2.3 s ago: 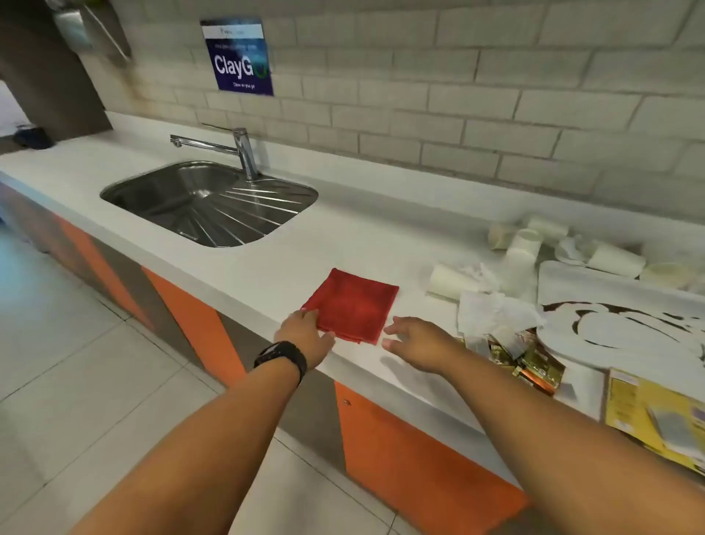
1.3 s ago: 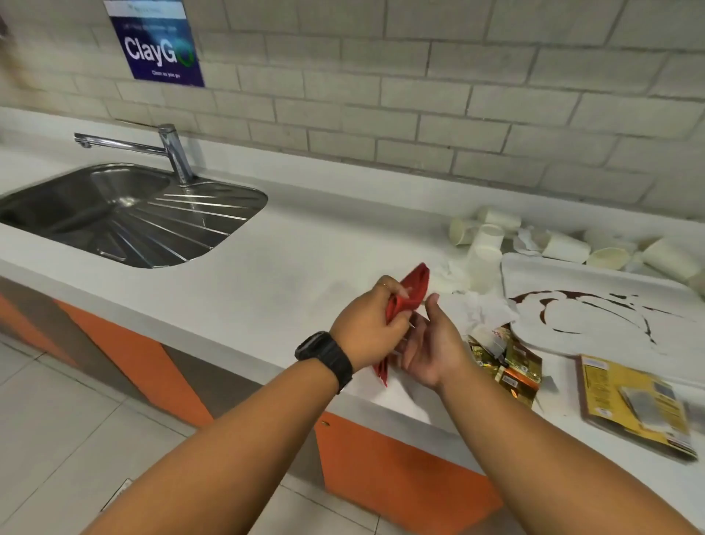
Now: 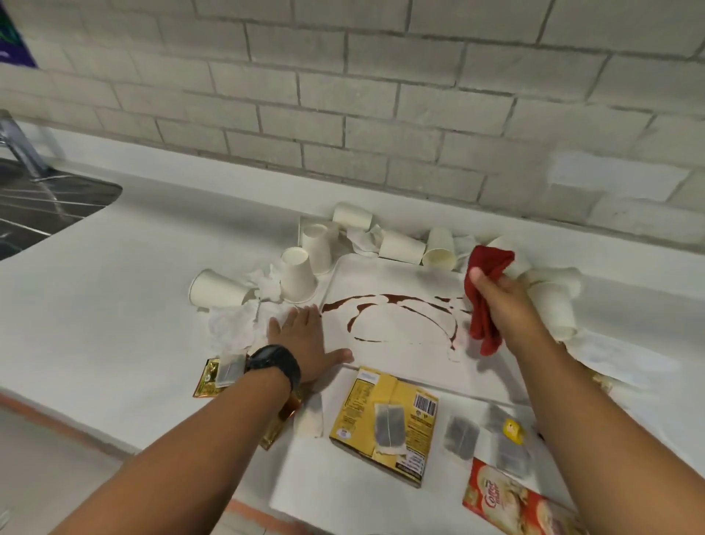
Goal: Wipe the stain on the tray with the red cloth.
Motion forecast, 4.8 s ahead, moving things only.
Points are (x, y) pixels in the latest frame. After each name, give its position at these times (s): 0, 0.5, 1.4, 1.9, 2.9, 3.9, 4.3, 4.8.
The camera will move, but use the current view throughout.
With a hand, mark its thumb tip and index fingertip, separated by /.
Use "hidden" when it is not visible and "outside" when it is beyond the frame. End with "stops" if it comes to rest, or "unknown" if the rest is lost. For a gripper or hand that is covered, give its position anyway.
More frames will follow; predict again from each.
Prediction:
red cloth: (485, 296) (448, 316) (400, 322) (406, 303) (405, 320) (367, 319) (372, 313) (404, 323)
right hand: (466, 267)/(465, 277) (411, 301)/(434, 282) (380, 319)/(369, 299) (382, 290)/(378, 278) (374, 319)/(366, 295) (340, 316)/(329, 302) (326, 309)/(318, 300) (373, 334)/(359, 333)

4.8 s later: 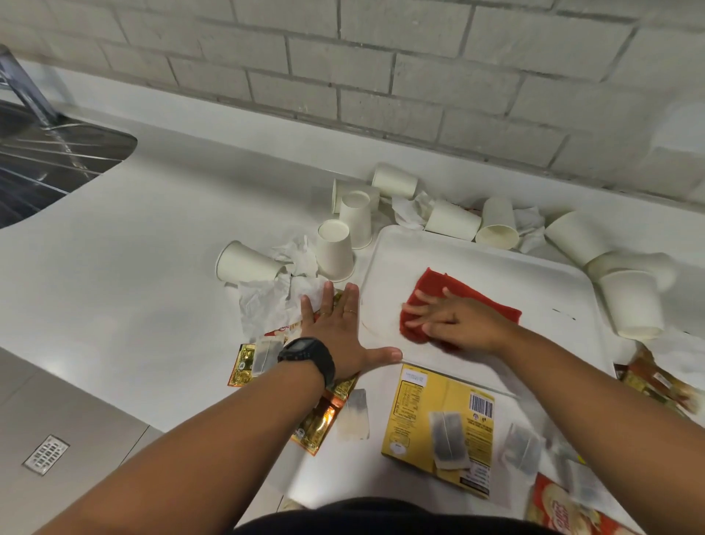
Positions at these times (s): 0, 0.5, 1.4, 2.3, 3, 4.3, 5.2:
red cloth: (455, 311) (468, 304) (414, 309) (509, 315) (514, 310) (567, 335) (530, 306)
left hand: (401, 351)/(354, 283) (381, 299)/(364, 280) (359, 274)/(394, 258) (363, 278)/(391, 261) (386, 322)/(394, 262) (463, 351)/(443, 280) (464, 350)/(443, 279)
right hand: (421, 325)/(404, 321) (441, 289)/(441, 275) (394, 325)/(375, 308) (490, 309)/(473, 297) (475, 304)/(482, 279) (537, 307)/(566, 294) (497, 295)/(504, 273)

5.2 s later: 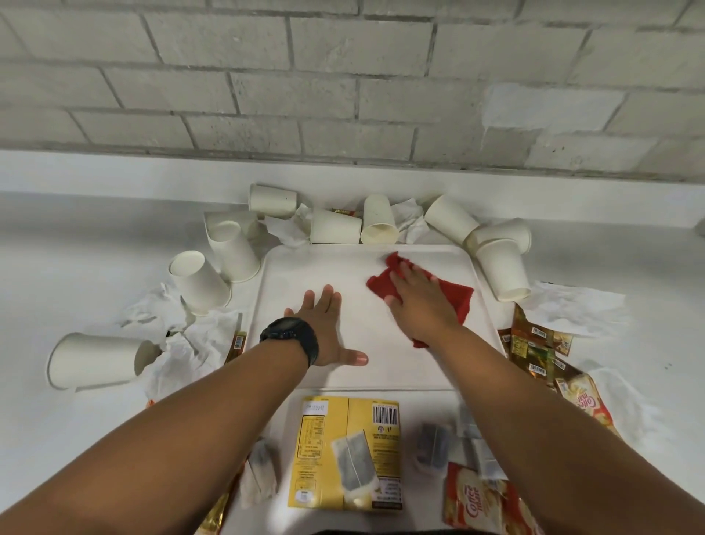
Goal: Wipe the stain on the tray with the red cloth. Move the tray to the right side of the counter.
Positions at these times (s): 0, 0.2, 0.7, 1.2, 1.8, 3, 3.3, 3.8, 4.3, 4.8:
red cloth: (421, 296) (416, 329) (419, 340) (414, 311) (421, 318) (303, 329) (170, 381) (41, 408) (42, 409) (14, 406)
left hand: (367, 359)/(337, 291) (367, 358)/(337, 290) (367, 359)/(337, 291) (366, 359)/(336, 291) (366, 358)/(336, 291) (227, 360)/(236, 343) outside outside outside (107, 397)/(124, 357)
right hand: (389, 293)/(393, 269) (392, 339)/(377, 307) (403, 368)/(380, 337) (391, 317)/(387, 287) (397, 327)/(395, 296) (293, 322)/(258, 329) (128, 421)/(100, 370) outside/(15, 365) outside (151, 377)/(150, 360)

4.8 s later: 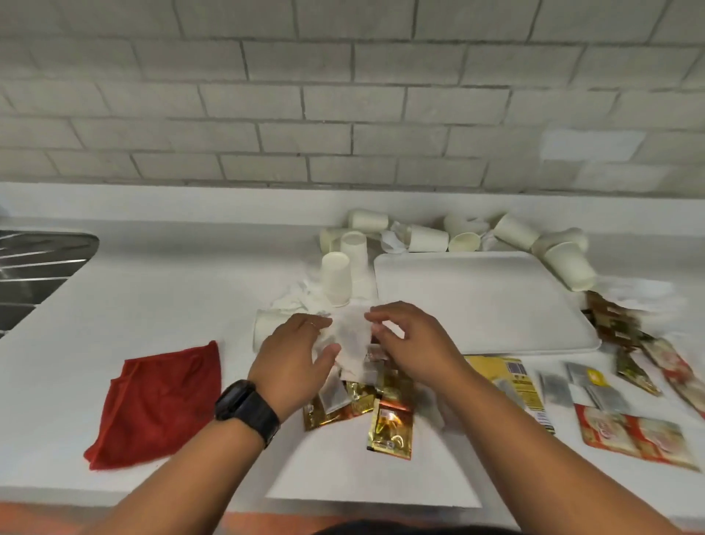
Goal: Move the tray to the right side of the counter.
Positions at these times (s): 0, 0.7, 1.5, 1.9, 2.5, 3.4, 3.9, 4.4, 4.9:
white tray: (479, 300) (485, 302) (483, 297) (562, 286) outside (680, 265) (647, 275) (633, 277) (647, 269)
white paper napkin: (641, 295) (641, 295) (641, 295) (641, 295) (641, 295) (641, 295) (664, 312) (651, 331) (663, 331)
brown and gold sachet strip: (609, 312) (609, 312) (609, 312) (609, 312) (609, 312) (609, 312) (596, 326) (579, 314) (577, 313)
left hand: (339, 339)/(332, 317) (405, 330)/(390, 336) (392, 321)/(388, 317) (473, 294)/(461, 288) (682, 275)/(661, 275) (674, 292)/(642, 268) outside/(680, 285) outside/(679, 329) (697, 312)/(672, 314)
right hand: (373, 322)/(363, 314) (563, 326)/(567, 315) (608, 301)/(605, 288) outside outside outside outside outside outside/(700, 286)

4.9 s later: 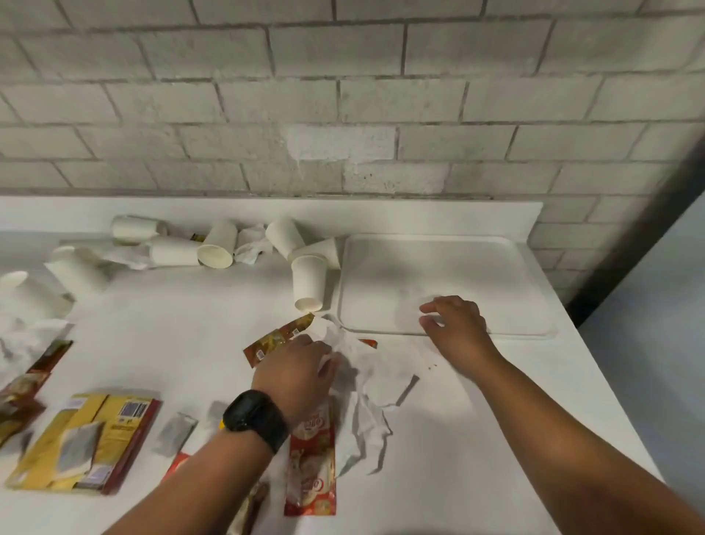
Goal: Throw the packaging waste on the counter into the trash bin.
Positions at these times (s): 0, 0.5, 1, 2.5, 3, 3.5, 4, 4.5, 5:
red and gold creamer sachet pair: (249, 505) (249, 505) (249, 495) (321, 527) outside outside hidden hidden hidden
red creamer sachets with white tissue: (319, 454) (319, 454) (319, 449) outside outside outside outside stops
left hand: (337, 348)/(336, 348) (262, 394)/(260, 380) (232, 502)/(242, 450) (288, 530)/(291, 523) outside outside outside outside outside/(296, 531)
right hand: (424, 315)/(419, 309) (382, 352)/(376, 344) (300, 458)/(349, 409) outside outside outside outside outside outside

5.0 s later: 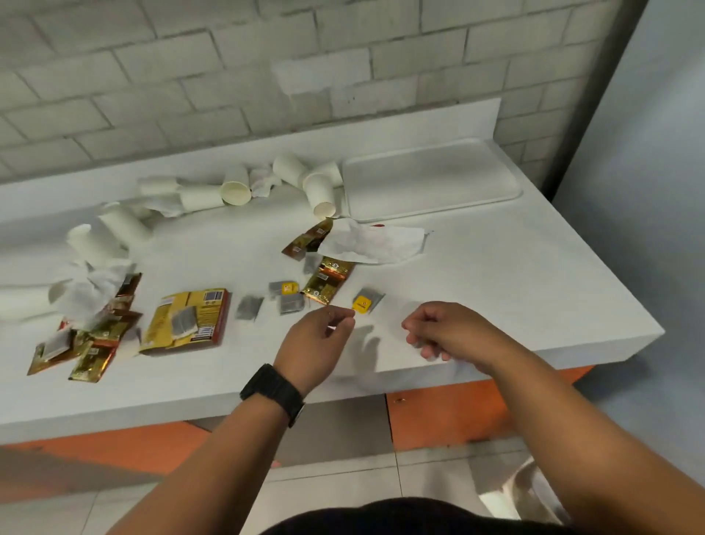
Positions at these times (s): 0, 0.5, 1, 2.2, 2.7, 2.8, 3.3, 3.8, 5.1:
white paper napkin: (372, 243) (372, 243) (372, 243) (372, 243) (372, 243) (372, 243) (372, 243) (372, 243) (334, 248)
tea bag with yellow tag: (286, 292) (287, 290) (291, 289) (624, 425) (620, 451) (620, 457) (615, 488) hidden hidden
tea bag with yellow tag: (366, 301) (360, 307) (363, 294) (666, 469) hidden hidden hidden hidden hidden
left hand: (350, 317)/(355, 313) (290, 299)/(277, 277) (295, 296)/(285, 284) (620, 429)/(619, 402) (619, 464)/(599, 425) (614, 442)/(594, 404) (551, 370)/(550, 352) (388, 312)/(386, 301) (189, 312)/(138, 295)
right hand: (409, 325)/(406, 332) (343, 315)/(351, 289) (361, 285)/(363, 290) (689, 456)/(683, 462) (694, 492)/(690, 498) (679, 468)/(677, 471) (558, 359)/(547, 367) (440, 311)/(432, 316) (320, 262)/(320, 264)

